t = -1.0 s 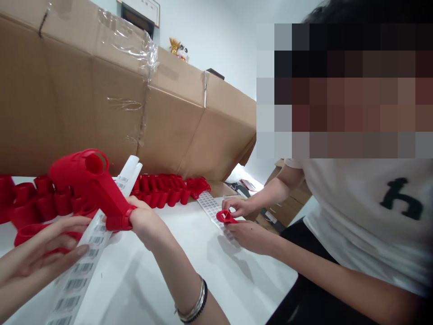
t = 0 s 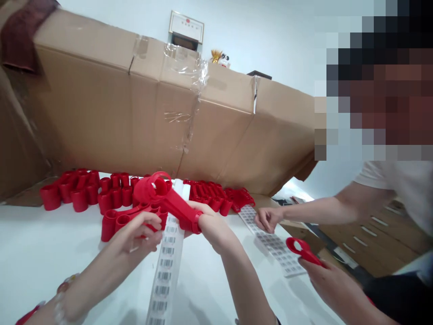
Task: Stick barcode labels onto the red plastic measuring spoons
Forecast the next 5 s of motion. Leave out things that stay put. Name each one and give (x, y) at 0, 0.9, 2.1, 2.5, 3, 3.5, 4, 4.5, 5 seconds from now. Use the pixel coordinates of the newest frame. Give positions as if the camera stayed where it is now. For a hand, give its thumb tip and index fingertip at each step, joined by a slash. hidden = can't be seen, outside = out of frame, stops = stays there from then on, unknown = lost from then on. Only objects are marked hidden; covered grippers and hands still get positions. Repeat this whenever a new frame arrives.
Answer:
bunch of red plastic measuring spoons: (175, 203) (155, 209) (155, 228) stops
long strip of barcode labels: (168, 255) (151, 259) (169, 267) (168, 272) stops
left hand: (162, 232)/(161, 230) (148, 228)/(153, 228) (148, 225)/(137, 240) (145, 227)/(137, 239) (145, 224)/(137, 238) (145, 223)/(137, 237) (145, 221)/(138, 236) (145, 223)/(135, 238) (145, 220)/(134, 236)
right hand: (191, 226)/(181, 219) (173, 229)/(166, 225) (182, 234)/(177, 238) stops

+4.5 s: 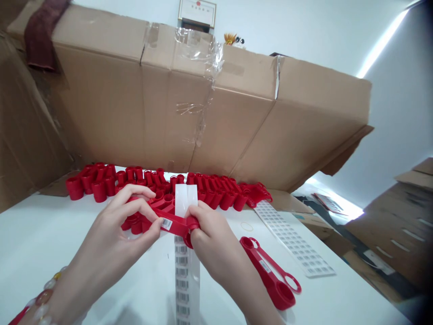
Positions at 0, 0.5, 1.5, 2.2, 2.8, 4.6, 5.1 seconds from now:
bunch of red plastic measuring spoons: (170, 223) (171, 223) (165, 223) (160, 242) (173, 214) (179, 231) (179, 228)
long strip of barcode labels: (186, 265) (187, 264) (185, 265) (187, 279) (189, 264) hidden (195, 251)
small barcode label: (166, 224) (167, 223) (162, 222) (165, 228) (177, 202) hidden (202, 265)
left hand: (162, 215)/(153, 229) (162, 212)/(151, 227) (170, 215)/(155, 197) (155, 200)/(152, 194) (151, 200)/(140, 213) (152, 236)/(163, 211) (160, 222)/(168, 210)
right hand: (198, 228)/(194, 234) (198, 229)/(195, 232) (196, 228)/(194, 232) (196, 247)/(189, 250) (198, 225)/(193, 225) unknown

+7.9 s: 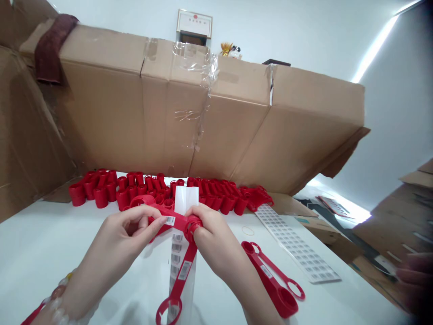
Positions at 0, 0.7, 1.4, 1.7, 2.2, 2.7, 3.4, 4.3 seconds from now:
bunch of red plastic measuring spoons: (170, 220) (171, 221) (171, 222) (174, 222) (169, 224) (170, 220) (176, 217) (184, 217)
long strip of barcode labels: (179, 254) (179, 254) (178, 257) (181, 257) (180, 255) (183, 255) (190, 254) (191, 245)
small barcode label: (185, 270) (183, 272) (185, 276) (186, 270) (184, 272) (190, 270) (197, 260) (208, 264)
small barcode label: (168, 220) (167, 219) (167, 224) (168, 223) (165, 223) (170, 218) (176, 218) (198, 257)
left hand: (168, 219)/(155, 233) (165, 216)/(153, 230) (167, 220)/(155, 234) (167, 220)/(155, 230) (152, 218)/(123, 226) (147, 209)/(141, 194) (151, 220)/(158, 209) (183, 238)/(184, 247)
right hand: (196, 229)/(191, 232) (193, 229)/(190, 232) (195, 230)/(189, 232) (199, 230)/(190, 232) (197, 233)/(189, 234) (200, 230)/(192, 232) (205, 225)/(198, 227) (209, 224)/(198, 225)

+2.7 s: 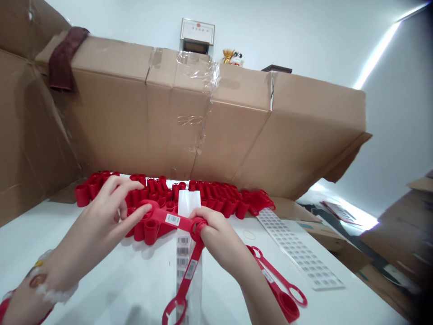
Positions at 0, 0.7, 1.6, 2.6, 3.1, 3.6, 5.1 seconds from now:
bunch of red plastic measuring spoons: (173, 220) (178, 218) (186, 218) (181, 214) (178, 224) stops
long strip of barcode labels: (185, 255) (191, 254) (193, 245) (188, 241) (181, 250) stops
small barcode label: (191, 269) (198, 261) (209, 264) (198, 254) (193, 272) stops
small barcode label: (173, 219) (178, 219) (200, 257) (191, 247) (184, 264) stops
left hand: (151, 210)/(146, 195) (155, 221)/(161, 209) (185, 238)/(185, 247) (172, 227)/(162, 243) (169, 219)/(159, 235) (168, 221)/(161, 232) (168, 228)/(152, 242)
right hand: (201, 232)/(194, 233) (206, 226)/(200, 228) (210, 226)/(199, 227) (204, 221)/(196, 222) (198, 227)/(191, 233) (199, 228)/(191, 233) (200, 230)/(192, 232)

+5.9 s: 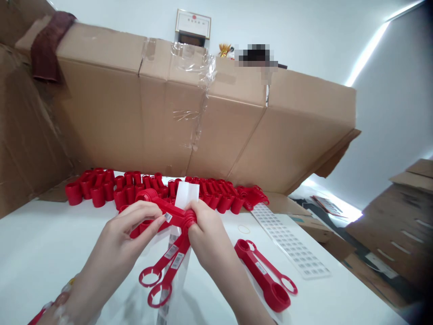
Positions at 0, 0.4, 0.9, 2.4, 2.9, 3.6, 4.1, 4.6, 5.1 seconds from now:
long strip of barcode labels: (174, 238) (178, 253) (175, 241) (174, 245) (174, 244) (178, 241) (181, 245) (183, 241) (184, 244)
small barcode label: (177, 261) (181, 254) (180, 267) (180, 275) (179, 274) (184, 266) (192, 274) (193, 267) (198, 267)
small barcode label: (170, 252) (174, 246) (172, 259) (172, 266) (172, 264) (176, 257) (183, 265) (184, 257) (188, 258)
small barcode label: (168, 217) (169, 226) (165, 222) (164, 222) (163, 220) (169, 211) (173, 210) (177, 214) (177, 218)
left hand: (165, 215)/(165, 221) (169, 224)/(166, 235) (168, 223)/(161, 232) (164, 221)/(155, 232) (164, 218)/(144, 236) (149, 204)/(127, 214) (152, 226)/(172, 209) (159, 230)/(173, 209) (170, 233)/(178, 209)

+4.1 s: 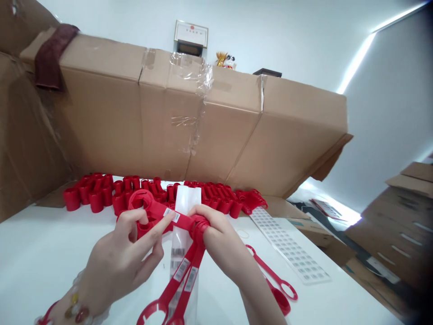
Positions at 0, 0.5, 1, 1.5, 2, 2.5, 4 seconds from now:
bunch of red plastic measuring spoons: (174, 218) (177, 219) (176, 219) (178, 220) (178, 222) (188, 223) (176, 233)
long strip of barcode labels: (179, 250) (182, 245) (182, 249) (185, 249) (182, 251) (194, 251) (189, 260)
small barcode label: (191, 279) (192, 272) (196, 272) (199, 269) (198, 264) (214, 261) (207, 278)
small barcode label: (181, 270) (183, 262) (187, 262) (190, 262) (189, 257) (206, 257) (200, 274)
small barcode label: (172, 215) (176, 218) (175, 223) (176, 225) (176, 233) hidden (195, 271)
left hand: (151, 231)/(170, 214) (158, 235)/(172, 213) (168, 237)/(177, 213) (150, 226)/(157, 214) (151, 231)/(155, 230) (187, 290)/(195, 290) (165, 257)/(165, 214)
right hand: (198, 226)/(190, 231) (200, 224)/(191, 228) (199, 225)/(194, 228) (205, 226)/(197, 227) (201, 222)/(192, 223) (208, 221)/(202, 220) (204, 235)/(191, 237)

